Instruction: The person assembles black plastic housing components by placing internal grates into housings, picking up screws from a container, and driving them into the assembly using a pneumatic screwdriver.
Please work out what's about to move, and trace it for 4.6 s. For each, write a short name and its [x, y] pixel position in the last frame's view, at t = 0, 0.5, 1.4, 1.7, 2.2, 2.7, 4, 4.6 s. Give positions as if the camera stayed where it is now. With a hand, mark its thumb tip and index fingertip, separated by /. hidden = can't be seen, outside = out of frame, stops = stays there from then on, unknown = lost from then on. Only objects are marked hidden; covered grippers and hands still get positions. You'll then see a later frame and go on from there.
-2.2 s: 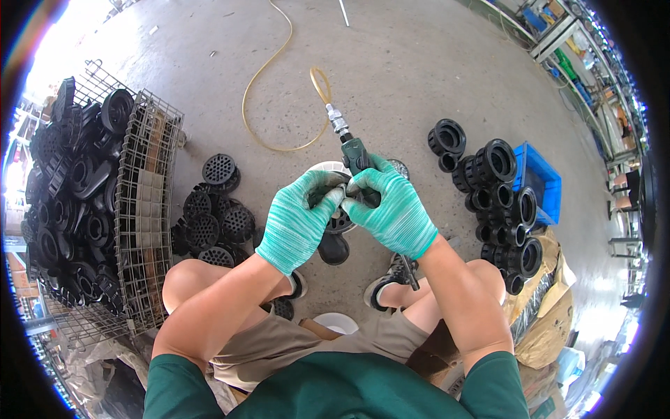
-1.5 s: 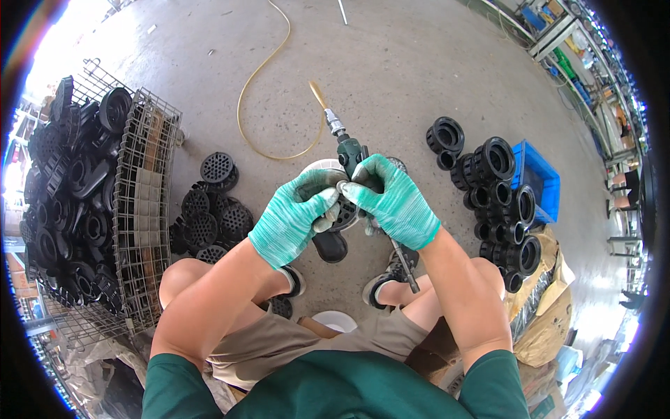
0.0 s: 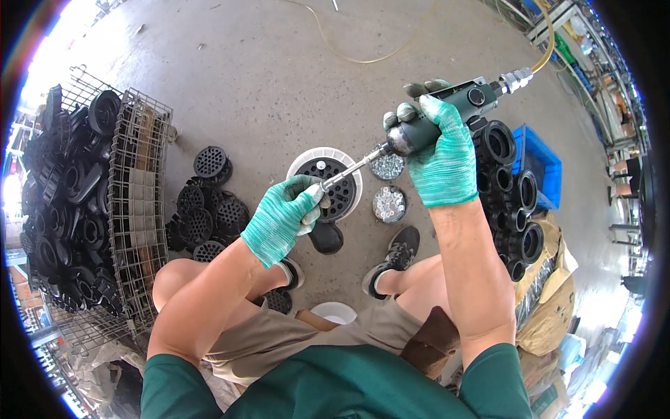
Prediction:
dark green pneumatic screwdriver: [442, 117] [434, 120] [401, 149] [380, 166] [372, 188] [376, 182] [409, 124] [358, 152]
silver bolt with washer: [320, 189] [323, 187] hidden hidden hidden hidden [343, 202] [343, 202]
left hand: [320, 185]/[325, 186] [325, 189]/[326, 179] [339, 201]/[335, 196] [346, 187]/[346, 190] [345, 211]/[341, 190] [345, 210]/[343, 189] [332, 183]/[328, 178] [312, 176]/[326, 148]
right hand: [432, 99]/[432, 87] [415, 105]/[422, 92] [362, 161]/[366, 141] [342, 180]/[347, 155] [338, 199]/[340, 182] [344, 194]/[343, 176] [375, 134]/[376, 113] [347, 188]/[342, 152]

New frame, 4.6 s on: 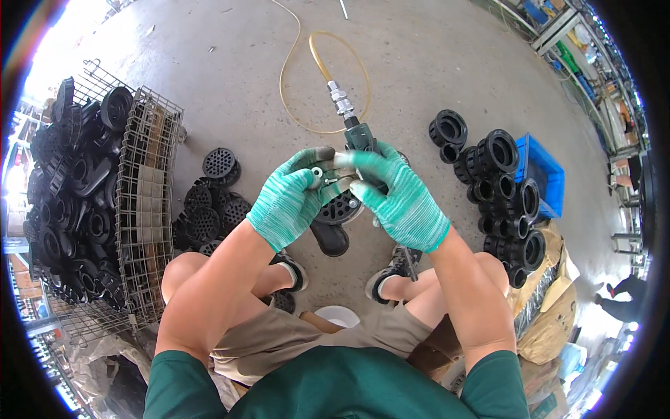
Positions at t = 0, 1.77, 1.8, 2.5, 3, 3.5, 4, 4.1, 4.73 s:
dark green pneumatic screwdriver: [365, 155] [368, 157] [368, 158] [409, 135] [421, 129] [413, 136] [365, 151] [359, 154] [321, 194]
silver bolt with washer: [317, 174] [350, 186] [350, 186] [305, 178] [300, 194] [304, 195] [316, 201] [314, 203] hidden
left hand: [320, 177]/[334, 151] [346, 190]/[348, 173] [346, 190]/[348, 174] [302, 179]/[305, 174] [299, 191]/[304, 189] [306, 197]/[309, 189] [306, 203]/[310, 192] [306, 201]/[312, 186] [317, 202]/[319, 174]
right hand: [354, 190]/[350, 155] [358, 188]/[360, 181] [358, 189]/[359, 182] [398, 125]/[394, 109] [424, 102]/[425, 93] [409, 112]/[414, 103] [341, 148]/[350, 131] [337, 153]/[345, 135] [294, 206]/[289, 183]

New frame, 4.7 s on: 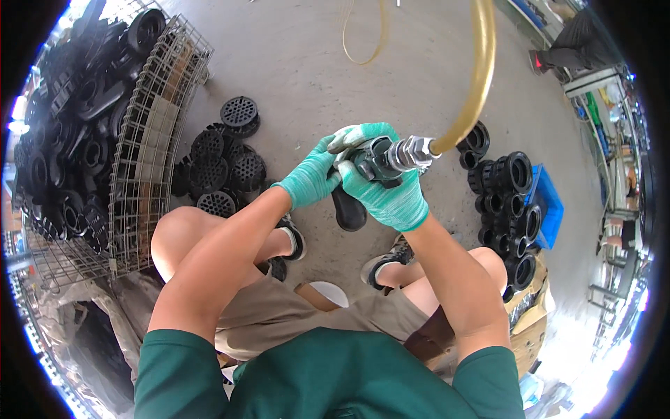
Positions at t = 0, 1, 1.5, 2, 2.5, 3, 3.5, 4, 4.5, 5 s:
dark green pneumatic screwdriver: [377, 161] [375, 155] [375, 156] [373, 155] [372, 154] [371, 154] [367, 152] [369, 152] [372, 152] [401, 130]
left hand: [341, 172]/[349, 145] [351, 183]/[362, 145] unknown
right hand: [344, 167]/[348, 142] [342, 167]/[345, 141] [343, 167]/[347, 143] [341, 167]/[345, 143] [346, 167]/[345, 143] [338, 169]/[342, 143] [335, 168]/[338, 139] [337, 166]/[340, 141] [337, 166]/[339, 139] [360, 136]/[369, 108]

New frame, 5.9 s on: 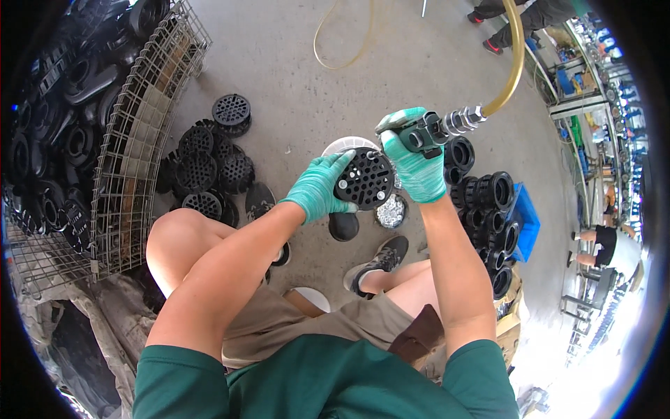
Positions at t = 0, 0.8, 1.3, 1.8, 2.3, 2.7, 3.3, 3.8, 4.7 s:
dark green pneumatic screwdriver: [421, 136] [433, 136] [441, 186] [434, 196] [437, 190] [441, 184] [393, 167] [380, 175] [424, 149]
right hand: [386, 136]/[395, 123] [404, 130]/[414, 110] [409, 182]/[422, 163] [399, 192]/[411, 178] [402, 187]/[413, 174] [409, 182]/[420, 164] [358, 170]/[367, 149] [347, 178]/[354, 161] [381, 141]/[394, 121]

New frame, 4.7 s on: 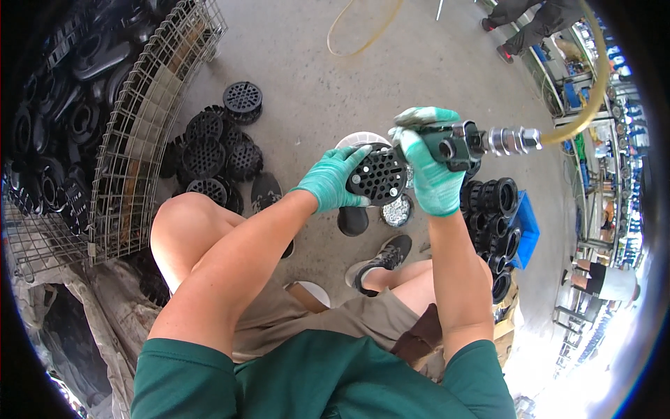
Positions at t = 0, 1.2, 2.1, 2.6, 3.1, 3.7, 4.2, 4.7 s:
dark green pneumatic screwdriver: [445, 146] [443, 133] [456, 189] [450, 192] [450, 191] [449, 187] [427, 171] [407, 171]
right hand: [404, 135]/[417, 116] [410, 126]/[419, 114] [422, 182]/[437, 166] [416, 184]/[429, 172] [416, 186]/[430, 173] [416, 183]/[430, 168] [386, 166]/[402, 143] [368, 167]/[381, 148]

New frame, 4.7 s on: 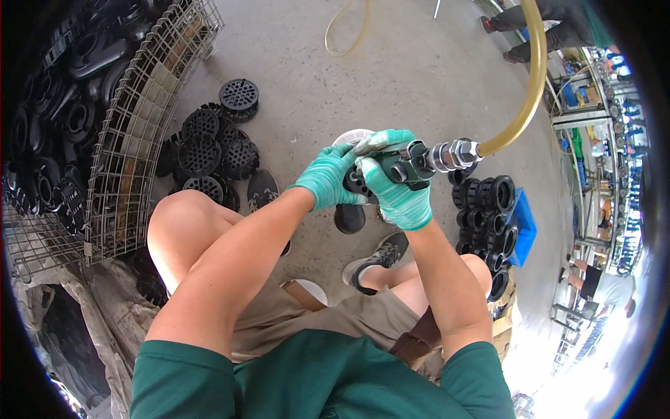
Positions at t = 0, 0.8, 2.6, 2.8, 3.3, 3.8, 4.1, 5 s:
dark green pneumatic screwdriver: [403, 167] [397, 160] [393, 154] [390, 152] [390, 152] [392, 156] [391, 154] [399, 153]
left hand: [362, 199]/[364, 147] [363, 199]/[363, 148] [356, 186]/[365, 156] [354, 180]/[365, 155] [354, 174]/[358, 159] [352, 156]/[356, 150] [354, 166]/[355, 155] [352, 184]/[357, 164]
right hand: [363, 163]/[376, 143] [359, 163]/[369, 145] [356, 164]/[360, 139] [356, 160]/[358, 137] [355, 160]/[358, 138] [354, 162]/[360, 146] [355, 162]/[361, 145] [364, 160]/[370, 139]

